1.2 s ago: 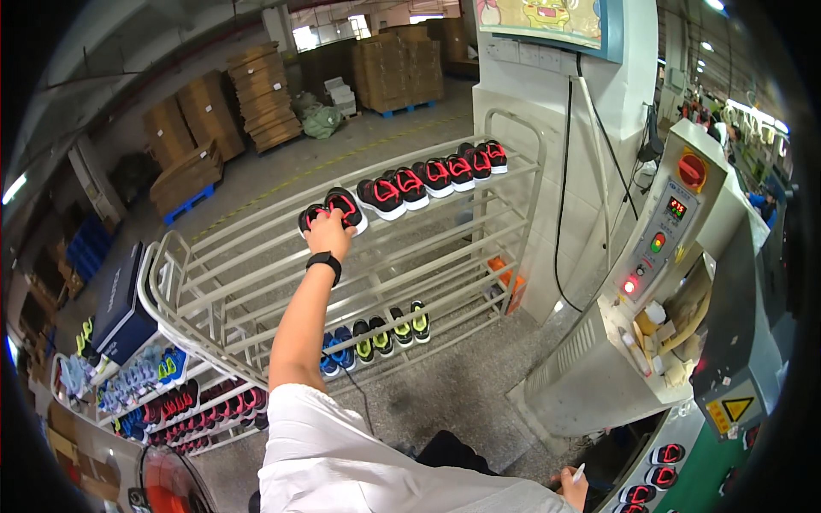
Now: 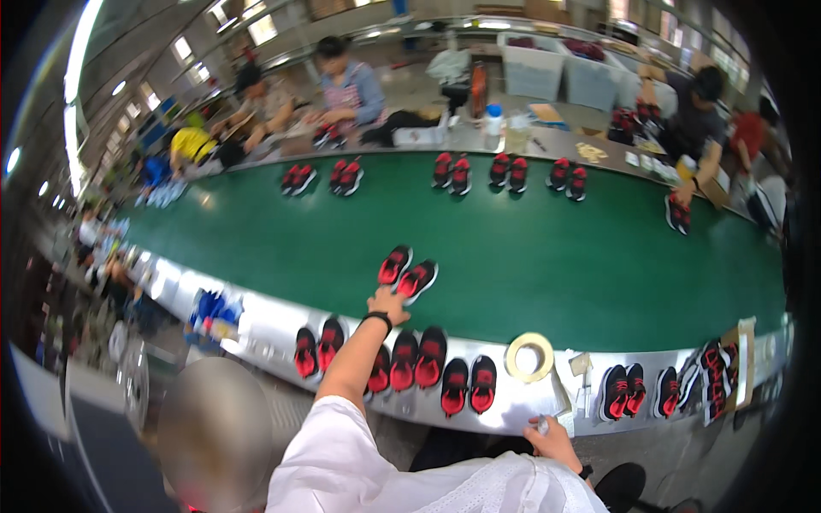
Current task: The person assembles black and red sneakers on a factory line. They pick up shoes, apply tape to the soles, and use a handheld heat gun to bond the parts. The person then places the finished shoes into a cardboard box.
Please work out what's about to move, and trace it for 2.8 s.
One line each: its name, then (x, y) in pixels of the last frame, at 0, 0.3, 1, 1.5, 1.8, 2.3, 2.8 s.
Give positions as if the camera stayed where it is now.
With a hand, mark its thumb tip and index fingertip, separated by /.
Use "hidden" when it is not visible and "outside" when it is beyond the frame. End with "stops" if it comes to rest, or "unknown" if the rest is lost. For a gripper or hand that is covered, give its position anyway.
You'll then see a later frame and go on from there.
black and red sneaker: (394, 267) (406, 269) (484, 372) (463, 372) (468, 382) (457, 396) (457, 396)
black and red sneaker: (416, 281) (424, 287) (515, 375) (547, 410) (526, 426) (441, 461) (444, 456)
small silver pen-like tool: (541, 426) (534, 431) hidden hidden hidden (508, 454) (487, 441)
left hand: (407, 317)/(403, 297) (412, 308)/(411, 294) (497, 417)/(503, 406) (466, 408)/(475, 388) (484, 414)/(474, 387) (455, 470)/(428, 419) (459, 464)/(440, 411)
right hand: (525, 432)/(531, 426) (521, 430)/(529, 432) (513, 399)/(518, 391) (555, 433)/(547, 423) (533, 451)/(526, 437) (480, 460)/(477, 447) (456, 447)/(459, 446)

